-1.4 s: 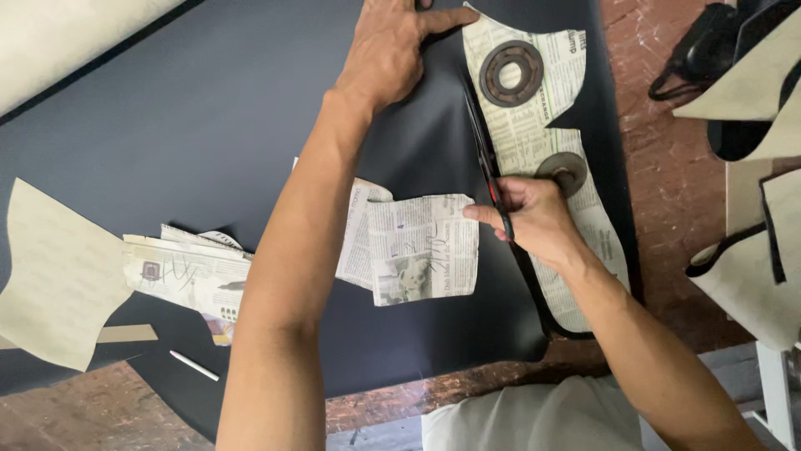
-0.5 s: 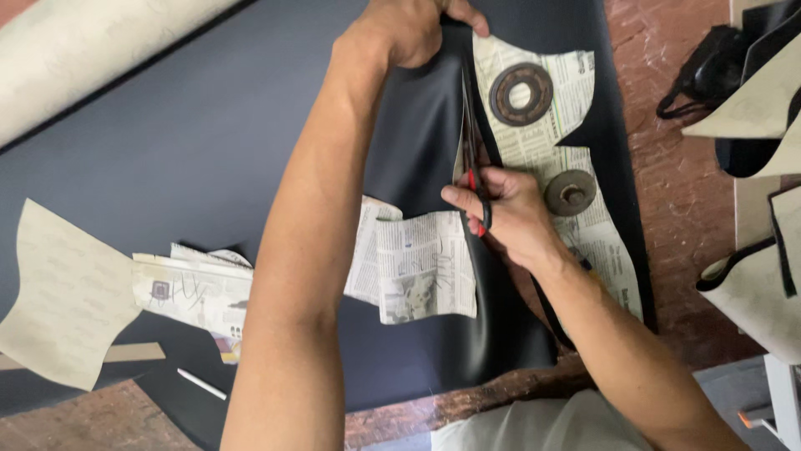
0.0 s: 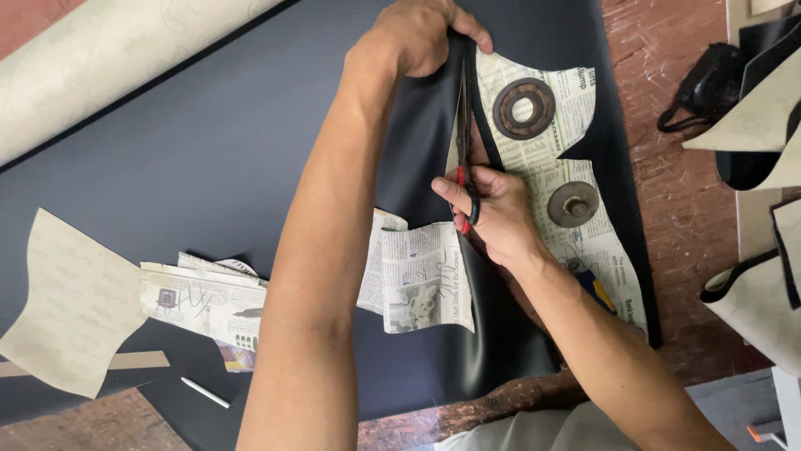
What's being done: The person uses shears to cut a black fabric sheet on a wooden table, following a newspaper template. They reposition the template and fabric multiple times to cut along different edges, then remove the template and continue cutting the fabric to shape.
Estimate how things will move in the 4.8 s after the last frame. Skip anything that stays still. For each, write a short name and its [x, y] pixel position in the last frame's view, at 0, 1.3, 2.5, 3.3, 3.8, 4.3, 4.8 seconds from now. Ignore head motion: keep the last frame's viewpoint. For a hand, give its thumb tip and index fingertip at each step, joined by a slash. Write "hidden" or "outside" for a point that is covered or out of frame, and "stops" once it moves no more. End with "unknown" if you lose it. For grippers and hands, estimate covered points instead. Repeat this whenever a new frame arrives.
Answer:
shears with red and black handles: [463, 155] [669, 310] [690, 429] [689, 428] [691, 425] [691, 416] [693, 414]
large black fabric sheet: [225, 188] [405, 392] stops
left hand: [433, 40]/[485, 42] [504, 277]/[522, 262] [648, 390]/[675, 365] [648, 388]/[674, 365] [648, 391]/[675, 366] [648, 389]/[679, 361] [650, 391]/[671, 356]
right hand: [436, 185]/[442, 185] [645, 343]/[651, 324] outside/[675, 445] outside/[677, 445] outside/[682, 448] outside/[684, 443] outside/[683, 439]

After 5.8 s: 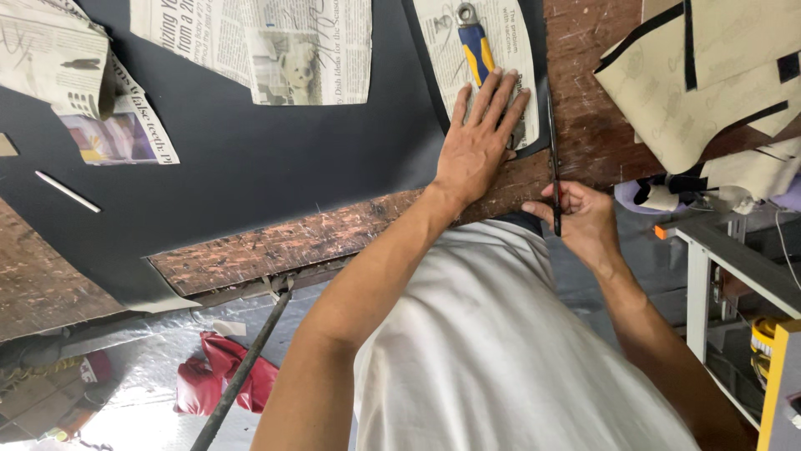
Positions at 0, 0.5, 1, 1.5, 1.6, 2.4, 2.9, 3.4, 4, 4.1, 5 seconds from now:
shears with red and black handles: [554, 169] [554, 159] [555, 161] [553, 166] [554, 163] [561, 159] [558, 136] [559, 134] [560, 126] [560, 131] [555, 155]
left hand: [510, 156]/[526, 90] [509, 156]/[523, 86] [512, 159]/[525, 89] [513, 156]/[531, 90] [511, 158]/[529, 95] [522, 129]/[532, 72] [525, 105]/[527, 73] [522, 95]/[530, 74] [508, 92]/[526, 43] [511, 87]/[528, 42] [501, 93]/[515, 58]
right hand: [529, 207]/[543, 196] [528, 198]/[542, 186] [532, 205]/[541, 189] [529, 207]/[543, 194] [529, 204]/[542, 192] [539, 178]/[553, 179] [538, 182]/[550, 179] [536, 173]/[553, 174] [536, 166]/[558, 167] [529, 207]/[533, 202] [530, 195]/[543, 186]

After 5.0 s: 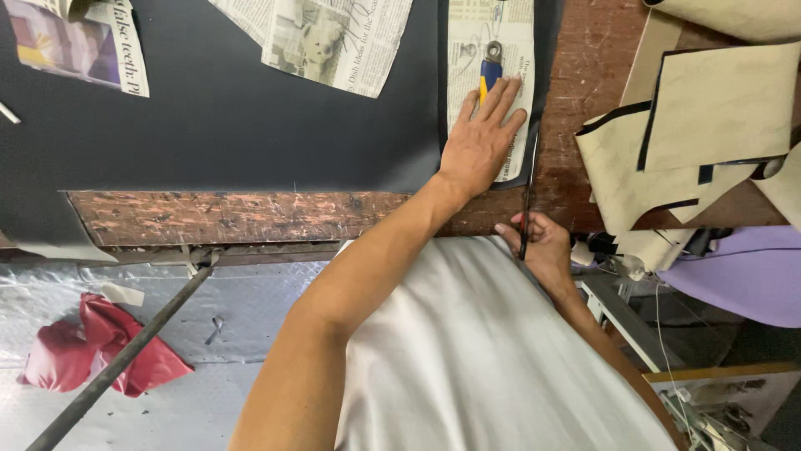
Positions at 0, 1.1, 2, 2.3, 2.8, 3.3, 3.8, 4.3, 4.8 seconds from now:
shears with red and black handles: [527, 200] [533, 178] [540, 154] [542, 150] [544, 135] [544, 123] [542, 109] [540, 96] [540, 84]
left hand: [501, 136]/[520, 111] [499, 141]/[517, 112] [497, 142]/[516, 113] [499, 142]/[516, 114] [498, 141]/[515, 111] [502, 139]/[515, 113] [498, 146]/[515, 112] [500, 147]/[513, 109] [504, 23]/outside
right hand: [499, 228]/[510, 224] [505, 212]/[517, 206] [512, 189]/[523, 181] [514, 189]/[526, 181] [517, 177]/[528, 169] [517, 165]/[529, 160] [515, 151]/[527, 146] [512, 137]/[522, 132] [511, 128]/[524, 122]

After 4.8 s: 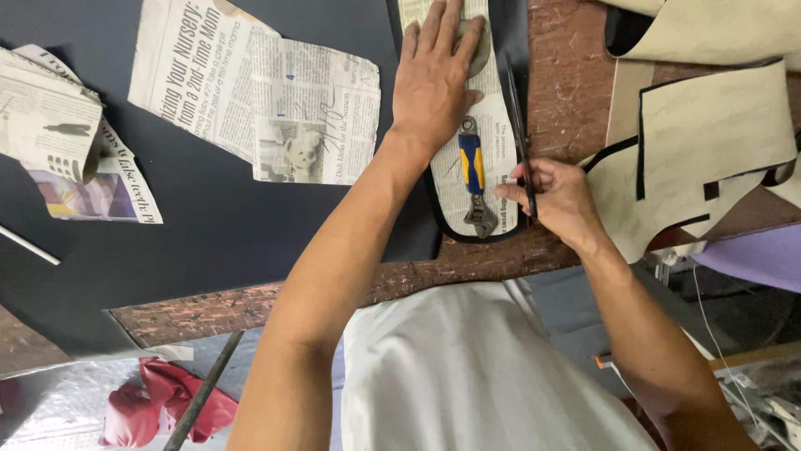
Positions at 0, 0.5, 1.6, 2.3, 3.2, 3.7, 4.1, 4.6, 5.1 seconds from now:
shears with red and black handles: [522, 148] [520, 130] [510, 94] [503, 80] [490, 53] [488, 41] [492, 27] [495, 19] [505, 1]
left hand: [475, 98]/[479, 14] [475, 94]/[472, 11] [475, 94]/[475, 1] [476, 91]/outside [463, 77]/outside [458, 77]/outside [463, 79]/outside [472, 86]/outside [476, 92]/outside
right hand: [500, 193]/[513, 184] [495, 177]/[509, 168] [483, 140]/[495, 133] [475, 122]/[486, 122] [458, 89]/[465, 89] [458, 76]/[463, 82] [460, 61]/[469, 70] [463, 51]/[471, 59] [472, 35]/[482, 42]

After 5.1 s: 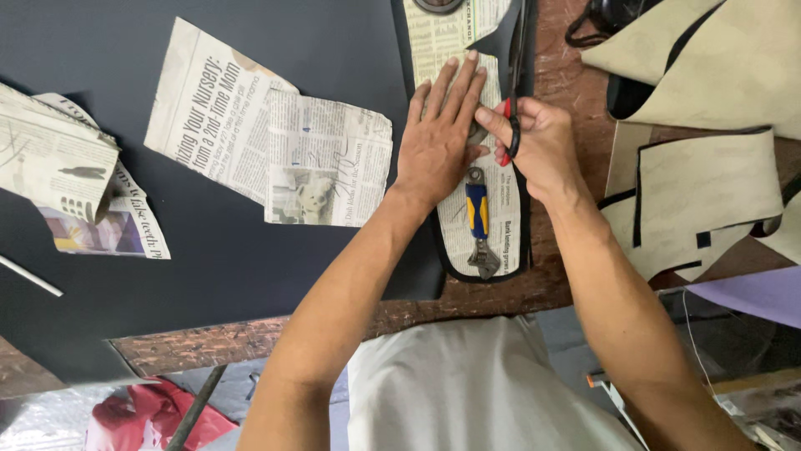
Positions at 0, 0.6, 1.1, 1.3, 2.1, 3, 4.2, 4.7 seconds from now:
shears with red and black handles: [514, 85] [526, 69] [529, 59] [536, 52] outside outside outside outside
left hand: [483, 156]/[480, 72] [485, 157]/[481, 69] [489, 164]/[484, 68] [469, 91]/[463, 16] outside outside stops
right hand: [483, 113]/[492, 118] [492, 100]/[502, 100] [498, 90]/[507, 92] [508, 89]/[514, 94] outside outside outside outside

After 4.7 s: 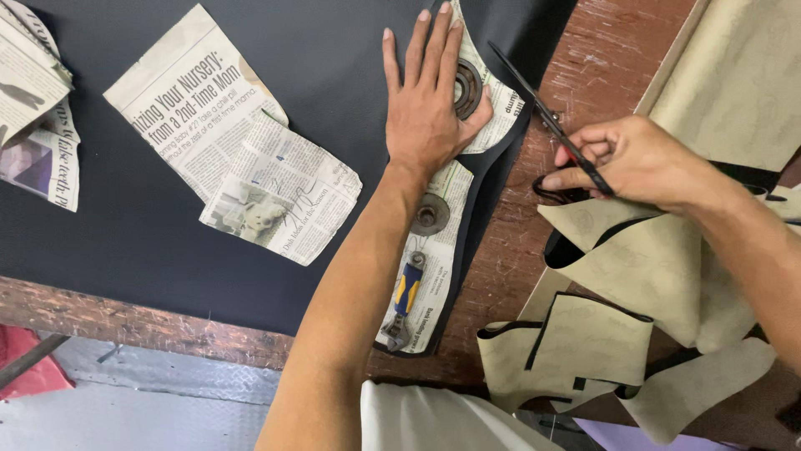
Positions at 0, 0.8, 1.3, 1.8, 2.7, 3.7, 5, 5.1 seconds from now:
shears with red and black handles: [554, 124] [521, 117] [509, 109] [500, 91] [517, 324] [548, 224] [541, 222] [542, 220]
left hand: [487, 90]/[456, 25] [485, 89]/[454, 21] [483, 91]/[451, 19] [486, 93]/[453, 18] [482, 89]/[449, 42] [457, 205]/[447, 172] stops
right hand: [551, 186]/[561, 176] [506, 175]/[521, 169] [488, 155]/[501, 151] [476, 135]/[488, 130] [513, 379]/[526, 370] [557, 280]/[569, 262] stops

